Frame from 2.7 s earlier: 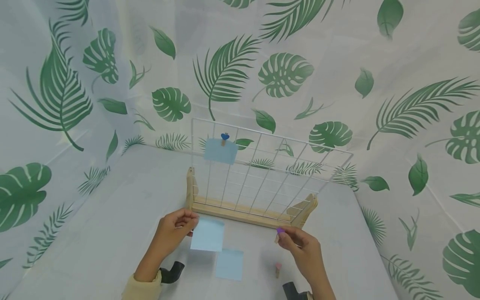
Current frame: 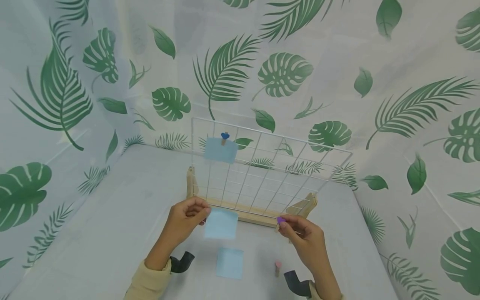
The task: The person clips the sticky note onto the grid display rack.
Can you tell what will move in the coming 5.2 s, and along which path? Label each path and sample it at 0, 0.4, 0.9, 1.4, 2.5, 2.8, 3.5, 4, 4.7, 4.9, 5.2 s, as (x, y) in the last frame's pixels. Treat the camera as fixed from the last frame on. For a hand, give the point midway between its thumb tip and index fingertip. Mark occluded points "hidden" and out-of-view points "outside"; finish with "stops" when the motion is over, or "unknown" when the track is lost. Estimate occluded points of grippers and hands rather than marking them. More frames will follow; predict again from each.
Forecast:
light blue sticky note: (221, 224) (222, 224) (225, 220) (228, 219) (233, 216) (235, 215) (243, 213) (245, 209) (246, 205) stops
purple heart clothespin: (280, 223) (279, 222) (278, 219) (277, 215) (276, 209) (275, 207) (275, 205) (274, 201) (275, 196) stops
left hand: (219, 209) (219, 208) (223, 205) (226, 203) (232, 201) (234, 199) (242, 197) (245, 194) (245, 190) stops
right hand: (287, 221) (286, 219) (286, 216) (285, 213) (285, 208) (285, 205) (283, 203) (283, 199) (285, 194) stops

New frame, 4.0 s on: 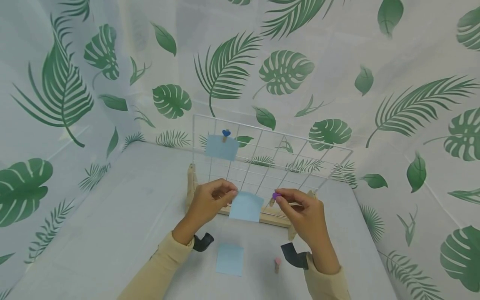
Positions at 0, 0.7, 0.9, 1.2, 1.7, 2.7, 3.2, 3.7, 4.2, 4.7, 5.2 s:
light blue sticky note: (246, 207) (246, 203) (247, 202) (247, 202) (249, 197) (250, 189) (251, 185) (253, 181) (256, 179) (257, 175) (258, 172)
purple heart clothespin: (275, 198) (276, 194) (276, 193) (277, 192) (277, 189) (278, 183) (280, 179) (281, 176) (281, 174) (279, 171) (278, 168)
left hand: (245, 192) (245, 187) (246, 187) (246, 187) (246, 182) (248, 175) (249, 172) (251, 169) (253, 166) (254, 163) (256, 159)
right hand: (284, 196) (285, 191) (286, 190) (286, 190) (288, 187) (289, 181) (290, 176) (292, 174) (292, 173) (291, 170) (289, 167)

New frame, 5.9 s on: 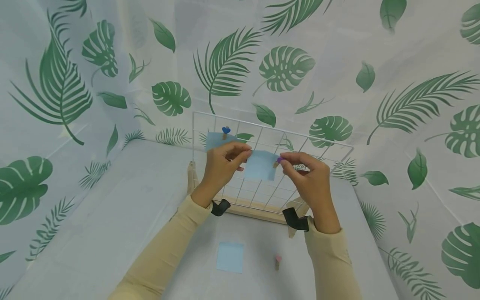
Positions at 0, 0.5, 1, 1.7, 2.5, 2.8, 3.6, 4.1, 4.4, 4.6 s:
light blue sticky note: (260, 165) (261, 161) (262, 160) (263, 159) (262, 157) (261, 154) (263, 159) stops
purple heart clothespin: (278, 162) (278, 156) (279, 151) (275, 144) (268, 143) stops
left hand: (259, 152) (260, 148) (261, 146) (261, 145) (262, 144) (262, 144) (253, 157) (248, 165) (247, 173) (246, 177)
right hand: (290, 160) (290, 155) (291, 150) (287, 142) (279, 139) (280, 137) (283, 148) (285, 162) (285, 173) (286, 179)

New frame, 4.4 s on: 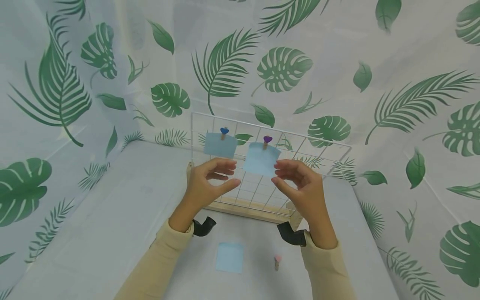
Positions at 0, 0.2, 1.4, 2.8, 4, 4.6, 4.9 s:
left hand: (245, 173) (245, 177) (238, 199) (236, 215) (233, 224) (235, 227) (234, 228)
right hand: (283, 173) (284, 179) (289, 208) (290, 224) (289, 229) (288, 232) (288, 235)

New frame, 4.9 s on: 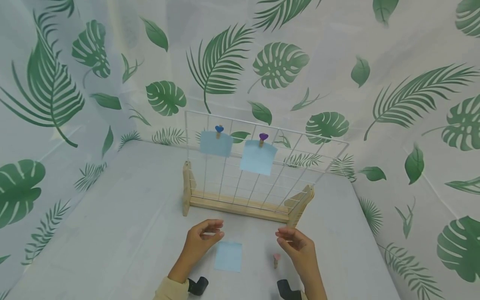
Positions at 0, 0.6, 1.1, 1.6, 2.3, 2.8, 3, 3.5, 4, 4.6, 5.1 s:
light blue sticky note: (228, 257) (228, 257) (228, 257) (228, 257) (228, 257) (228, 257) (228, 257) (228, 256) (228, 255) (235, 247) (248, 239)
pink heart clothespin: (276, 259) (276, 259) (276, 259) (276, 259) (276, 259) (276, 259) (276, 259) (275, 259) (279, 256) (290, 244) (298, 235)
left hand: (232, 227) (231, 231) (231, 233) (231, 236) (229, 238) (228, 241) (229, 241) (228, 242) (229, 241) (236, 234) (248, 223)
right hand: (285, 233) (285, 239) (286, 245) (287, 248) (286, 252) (285, 255) (285, 255) (285, 256) (287, 253) (297, 238) (305, 232)

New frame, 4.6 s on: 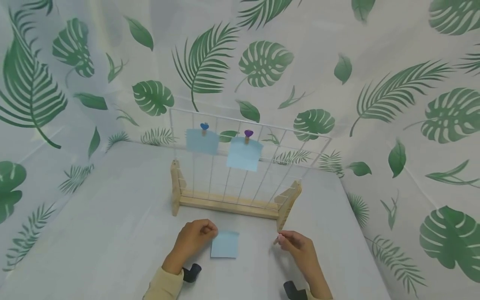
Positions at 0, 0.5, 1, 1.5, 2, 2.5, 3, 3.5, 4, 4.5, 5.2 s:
light blue sticky note: (224, 244) (236, 236) (244, 225) (248, 220) (251, 214) (253, 212) (255, 210) (259, 208) (263, 206) (269, 200) (271, 190)
pink heart clothespin: (278, 240) (285, 231) (293, 221) (298, 215) (296, 210) (297, 209) (299, 208) (301, 207) (302, 206) (301, 205) (299, 199)
left hand: (225, 231) (236, 221) (245, 209) (249, 202) (252, 197) (253, 195) (255, 193) (258, 190) (263, 189) (267, 184) (268, 175)
right hand: (286, 234) (293, 227) (301, 217) (307, 210) (305, 208) (305, 205) (306, 204) (308, 204) (310, 204) (309, 203) (308, 197)

